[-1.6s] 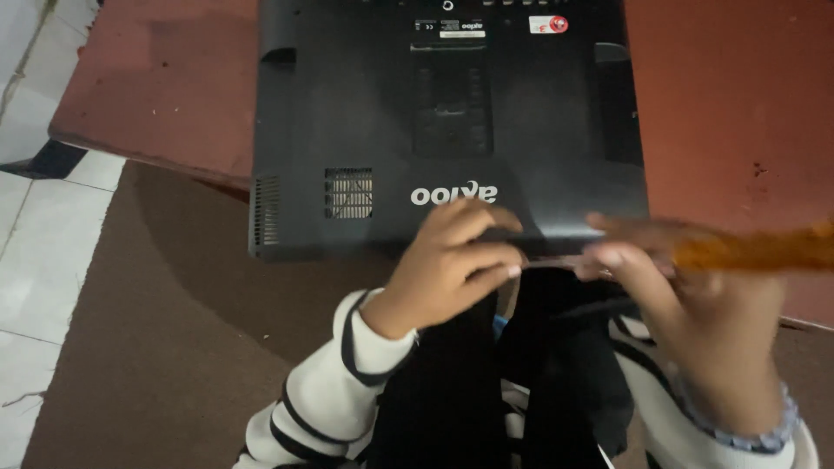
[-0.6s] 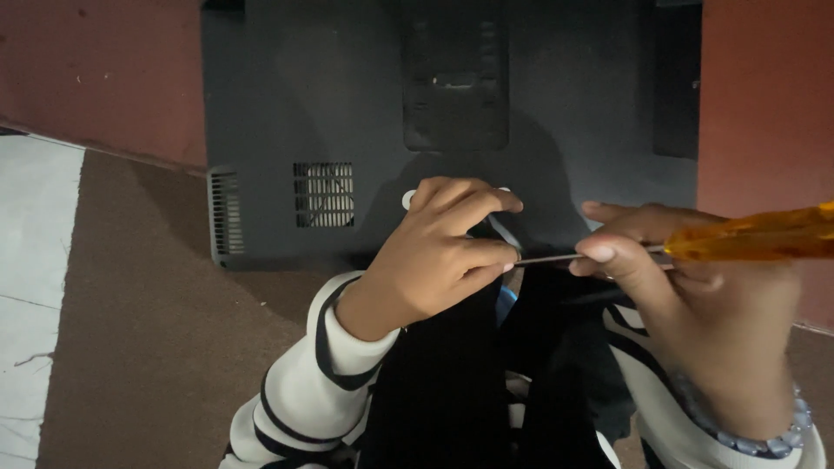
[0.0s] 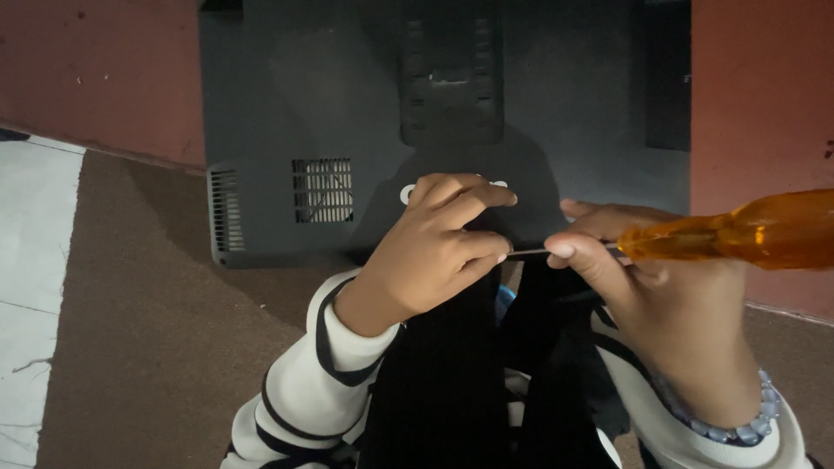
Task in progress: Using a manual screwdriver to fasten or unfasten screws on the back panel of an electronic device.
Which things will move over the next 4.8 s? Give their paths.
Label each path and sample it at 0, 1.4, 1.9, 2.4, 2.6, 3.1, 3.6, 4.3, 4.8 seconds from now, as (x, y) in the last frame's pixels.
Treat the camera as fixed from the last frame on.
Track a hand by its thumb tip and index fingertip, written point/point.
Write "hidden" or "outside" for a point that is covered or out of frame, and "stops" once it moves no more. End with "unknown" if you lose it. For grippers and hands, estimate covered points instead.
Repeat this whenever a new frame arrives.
black Axioo all-in-one computer: (448, 81) (448, 81) (448, 81) (448, 81) (448, 81) (455, 84) (448, 47) stops
long screwdriver with translucent orange handle: (645, 244) (587, 260) (599, 265) (584, 242) (575, 265) (828, 393) outside outside outside
left hand: (505, 249)/(492, 265) (523, 265)/(520, 256) (521, 256)/(517, 252) (516, 251)/(515, 253) (514, 254)/(518, 257) (388, 206)/(322, 157) (351, 134)/(314, 80) (365, 125)/(321, 77) (336, 134)/(303, 88)
right hand: (555, 248)/(569, 249) (529, 271)/(538, 260) (516, 270)/(545, 244) (542, 269)/(532, 242) (514, 269)/(542, 261) (760, 332)/(756, 347) outside outside outside

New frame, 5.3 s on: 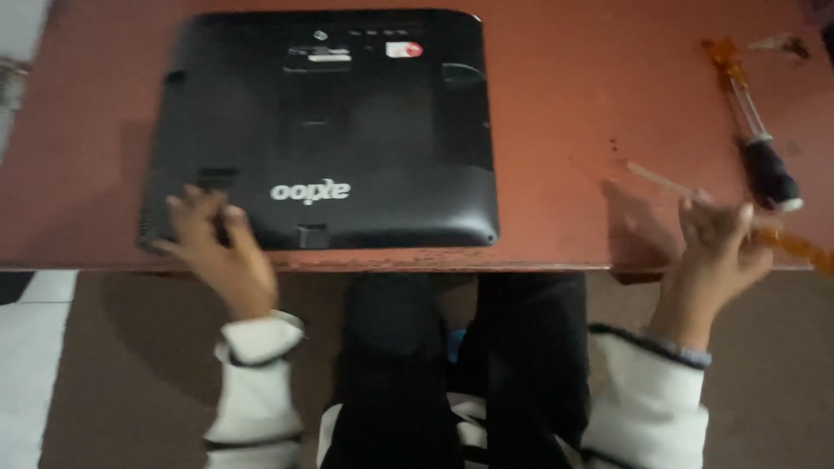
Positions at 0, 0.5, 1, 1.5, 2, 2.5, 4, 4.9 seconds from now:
long screwdriver with translucent orange handle: (749, 231) (703, 346) (673, 350) (667, 410) (674, 404) (685, 404) (559, 186) (546, 174)
tiny black screw: (624, 163) (526, 248) (488, 278) (470, 305) (469, 304) (500, 333) hidden hidden
left hand: (234, 211)/(228, 198) (484, 264)/(502, 235) (464, 281)/(481, 287) (456, 295)/(475, 314) (458, 297)/(476, 314) (491, 327)/(496, 332) (499, 236)/(493, 231) (499, 224)/(505, 215)
right hand: (747, 206)/(728, 219) (688, 320)/(679, 323) (660, 333)/(650, 335) (643, 389)/(643, 376) (649, 408)/(635, 373) (598, 360)/(596, 360) (516, 202)/(528, 198) (494, 200)/(511, 188)

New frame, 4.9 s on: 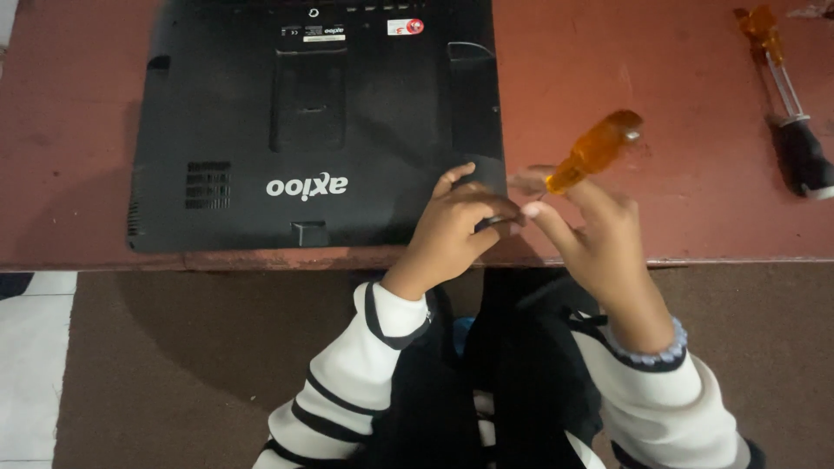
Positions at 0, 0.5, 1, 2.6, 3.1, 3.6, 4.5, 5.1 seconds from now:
black Axioo all-in-one computer: (315, 113) (315, 113) (315, 113) (374, 199) (318, 149) (364, 108) (354, 110) (354, 110)
long screwdriver with translucent orange handle: (568, 173) (552, 170) (556, 187) (777, 192) (511, 181) (485, 232) outside (826, 149)
left hand: (513, 224)/(519, 215) (511, 224)/(514, 215) (523, 225)/(516, 213) (427, 312)/(433, 305) (233, 279)/(179, 235) (216, 165)/(179, 139) (177, 171)/(186, 175) (173, 175)/(196, 191)
right hand: (509, 202)/(528, 188) (504, 199)/(522, 193) (513, 201)/(538, 199) (806, 171)/(793, 181) (489, 189)/(473, 185) (472, 252)/(464, 219) outside/(816, 119) (820, 130)/(763, 133)

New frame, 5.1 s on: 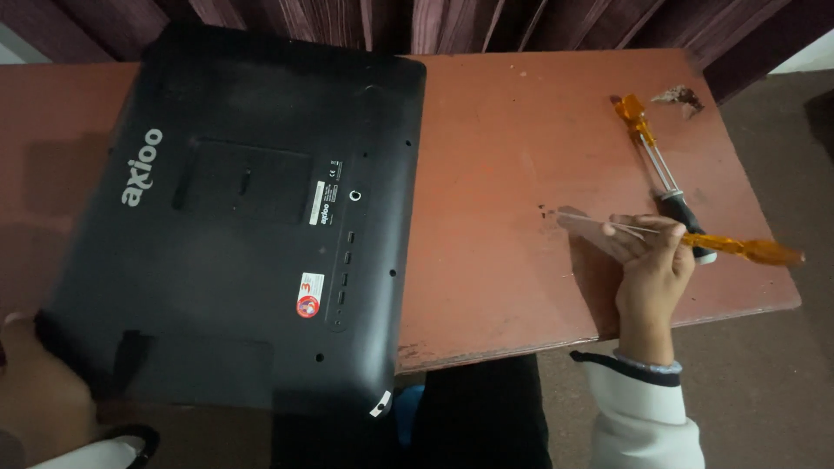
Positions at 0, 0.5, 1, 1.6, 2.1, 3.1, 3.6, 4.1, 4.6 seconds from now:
long screwdriver with translucent orange handle: (688, 240) (682, 236) (686, 245) (677, 374) (667, 465) outside outside outside (471, 416)
tiny black screw: (543, 212) (545, 214) (549, 223) (466, 342) (423, 423) (420, 403) (388, 431) (393, 392) hidden
right hand: (680, 225)/(638, 222) (675, 224)/(635, 226) (681, 233)/(637, 234) (688, 370)/(624, 362) (684, 464)/(601, 445) outside/(506, 445) outside outside/(479, 424) (408, 431)/(403, 397)

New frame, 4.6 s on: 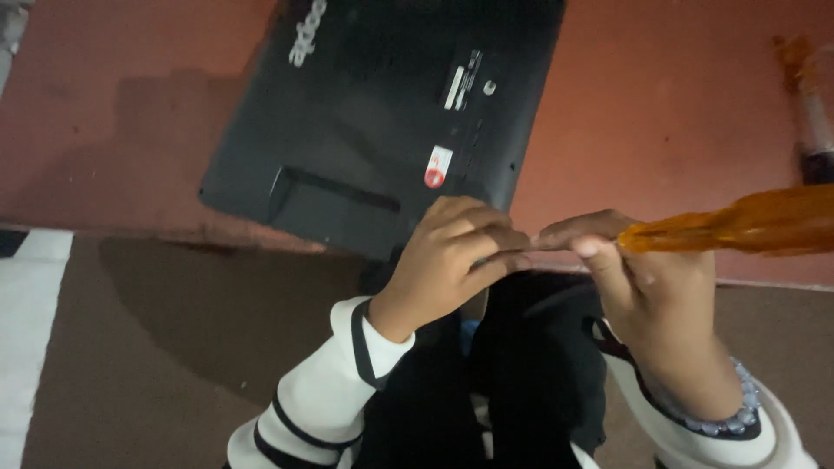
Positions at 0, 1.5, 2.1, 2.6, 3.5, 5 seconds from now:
black Axioo all-in-one computer: (388, 98) (260, 141) (296, 139) (436, 95) stops
long screwdriver with translucent orange handle: (645, 238) outside (791, 216) outside (812, 208) (790, 192)
tiny black screw: hidden (703, 174) (702, 181) (710, 169) (712, 167) (734, 166)
left hand: (515, 246)/(508, 243) (157, 241)/(136, 204) (219, 107)/(139, 143) (375, 46)/(284, 52) (367, 43)/(296, 54) (324, 62)/(308, 66)
right hand: (587, 235)/(558, 233) outside/(808, 210) (755, 222)/(753, 196) outside/(811, 211) outside/(816, 208) (796, 224)/(803, 197)

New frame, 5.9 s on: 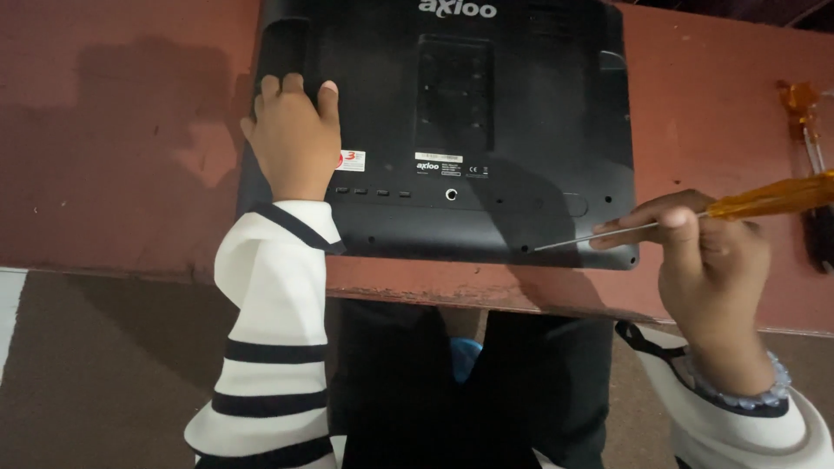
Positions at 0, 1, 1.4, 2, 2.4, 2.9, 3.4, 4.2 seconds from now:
long screwdriver with translucent orange handle: (710, 212) (602, 212) (609, 192) (617, 216) (620, 223) (614, 229) (818, 320) (784, 291)
left hand: (325, 86)/(303, 91) (429, 151)/(416, 149) (553, 244)/(545, 239) (553, 246)/(547, 234) (551, 246)/(549, 239) (556, 248)/(547, 243) (557, 238)/(557, 230) (567, 232)/(558, 236)
right hand: (668, 211)/(608, 234) (544, 224)/(569, 231) (556, 220)/(559, 217) (558, 227)/(584, 219) (553, 228)/(580, 229) (551, 236)/(574, 240) (746, 267)/(747, 285) (770, 248)/(757, 259)

